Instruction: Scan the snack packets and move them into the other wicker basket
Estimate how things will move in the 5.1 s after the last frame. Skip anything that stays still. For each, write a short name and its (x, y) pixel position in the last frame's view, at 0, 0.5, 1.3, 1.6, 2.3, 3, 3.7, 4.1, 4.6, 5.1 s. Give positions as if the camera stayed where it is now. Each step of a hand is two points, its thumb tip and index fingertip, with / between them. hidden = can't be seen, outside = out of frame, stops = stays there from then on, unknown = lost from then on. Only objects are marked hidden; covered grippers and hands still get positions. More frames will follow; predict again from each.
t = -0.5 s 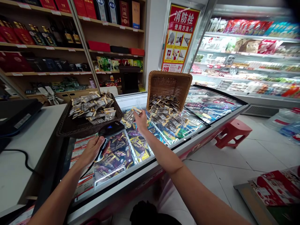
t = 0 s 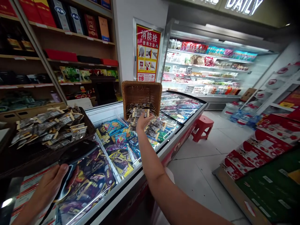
black barcode scanner: (75, 153) (68, 154) (47, 159) (53, 155) (80, 156) (75, 153) (78, 155) (64, 156) (41, 157) (21, 161)
gold-edged snack packet: hidden hidden (65, 118) (81, 121) (108, 128) (108, 129) (107, 129) (122, 121) hidden hidden
left hand: (71, 162)/(69, 178) (64, 162)/(64, 176) (39, 164)/(53, 175) (44, 164)/(59, 175) (75, 165)/(80, 177) (73, 162)/(74, 174) (76, 163)/(78, 176) unknown
right hand: (144, 114)/(148, 112) (152, 120)/(160, 118) (64, 123)/(68, 122) (87, 114)/(89, 117) (114, 122)/(116, 126) (115, 123)/(117, 126) (114, 124)/(116, 127) (129, 116)/(130, 120) (119, 119)/(119, 113) (49, 125)/(55, 127)

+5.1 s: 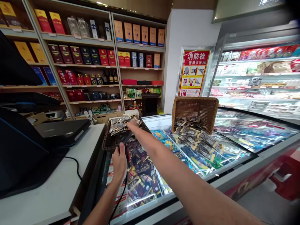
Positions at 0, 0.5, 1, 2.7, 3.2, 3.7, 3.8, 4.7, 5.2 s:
black barcode scanner: (122, 138) (132, 138) (144, 142) (133, 137) (100, 139) (104, 138) (106, 138) (157, 151) (155, 151)
gold-edged snack packet: (128, 121) (157, 125) (161, 130) (185, 127) hidden hidden hidden hidden hidden
gold-edged snack packet: hidden hidden hidden hidden hidden (116, 127) (119, 127) (171, 137) (172, 137)
left hand: (122, 142)/(126, 151) (132, 142)/(133, 150) (143, 147)/(143, 158) (133, 141)/(129, 152) (102, 143)/(108, 148) (105, 143)/(111, 148) (107, 143)/(113, 147) (155, 155)/(149, 168) (154, 157)/(149, 167)
right hand: (126, 121)/(128, 123) (163, 125)/(164, 127) (168, 128)/(168, 131) (192, 127)/(191, 126) (135, 128)/(136, 128) (116, 126)/(118, 127) (120, 126)/(122, 126) (175, 128)/(175, 130) (175, 128)/(175, 131)

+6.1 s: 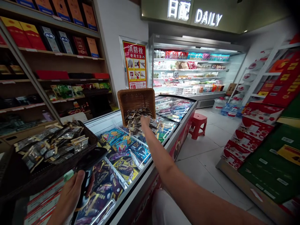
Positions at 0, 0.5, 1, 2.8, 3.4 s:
black barcode scanner: (90, 160) (74, 162) (56, 165) (23, 163) (18, 186)
right hand: (142, 115)/(145, 115) (85, 138)/(85, 138) (77, 135)/(80, 132) unknown

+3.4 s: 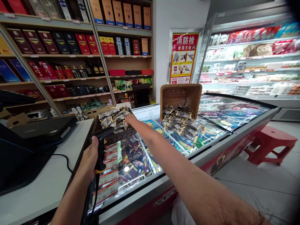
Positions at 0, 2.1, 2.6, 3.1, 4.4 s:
black barcode scanner: (103, 134) (103, 124) (97, 130) (110, 129) (127, 125)
gold-edged snack packet: hidden hidden hidden (131, 115) (176, 110)
left hand: (102, 136)/(105, 144) (100, 123)/(103, 134) (94, 130)/(97, 140) (104, 131)/(107, 142) (127, 126)/(124, 138)
right hand: (124, 129)/(125, 122) (158, 110)/(157, 104) unknown

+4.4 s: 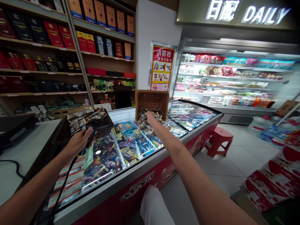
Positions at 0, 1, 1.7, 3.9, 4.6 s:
black barcode scanner: (96, 126) (62, 133) (116, 125) (71, 132) (114, 128)
left hand: (95, 127)/(93, 139) (61, 133)/(59, 145) (116, 128)/(112, 139) (67, 133)/(71, 143) (113, 130)/(109, 142)

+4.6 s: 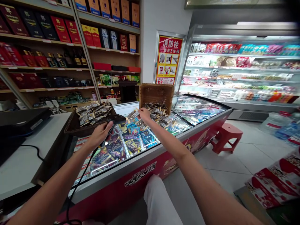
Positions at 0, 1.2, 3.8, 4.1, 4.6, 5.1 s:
black barcode scanner: (116, 120) (119, 119) (97, 125) (114, 124) (118, 123) (126, 123)
gold-edged snack packet: hidden hidden (127, 114) (136, 113) (136, 116) (139, 116)
left hand: (115, 121)/(112, 133) (118, 121)/(115, 132) (95, 126)/(95, 136) (113, 128)/(109, 138) (118, 126)/(115, 137) (126, 126)/(121, 136)
right hand: (139, 111)/(137, 112) (139, 115)/(138, 116) (128, 106)/(129, 109) (136, 105)/(137, 108) (137, 108)/(138, 110) (139, 109)/(140, 112)

